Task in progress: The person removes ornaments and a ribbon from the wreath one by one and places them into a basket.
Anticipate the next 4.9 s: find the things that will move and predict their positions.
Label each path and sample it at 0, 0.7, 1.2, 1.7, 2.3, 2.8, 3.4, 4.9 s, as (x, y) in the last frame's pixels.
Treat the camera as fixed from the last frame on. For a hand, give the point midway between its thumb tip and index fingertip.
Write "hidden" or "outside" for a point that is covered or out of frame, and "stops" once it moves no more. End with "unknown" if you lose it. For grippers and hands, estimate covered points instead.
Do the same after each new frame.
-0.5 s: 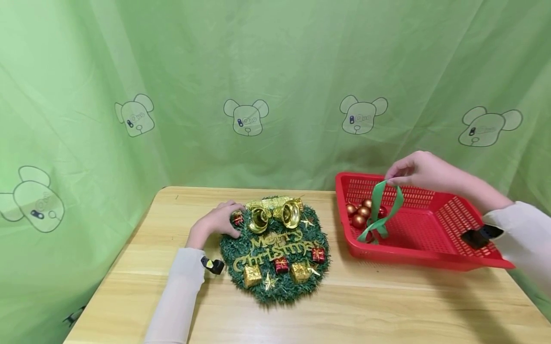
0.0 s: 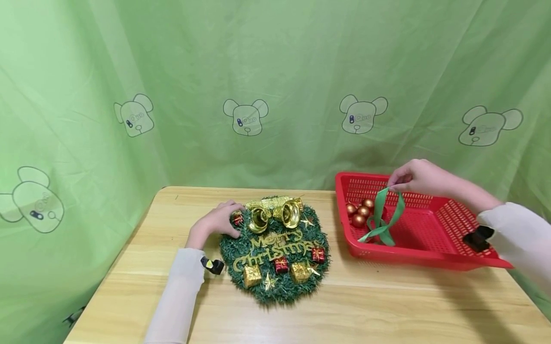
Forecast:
green ribbon: (381, 220) (380, 225) (379, 226) (381, 229) stops
right hand: (402, 191) (398, 198) (393, 201) (395, 205) (398, 208) (401, 211) (406, 214) (402, 206)

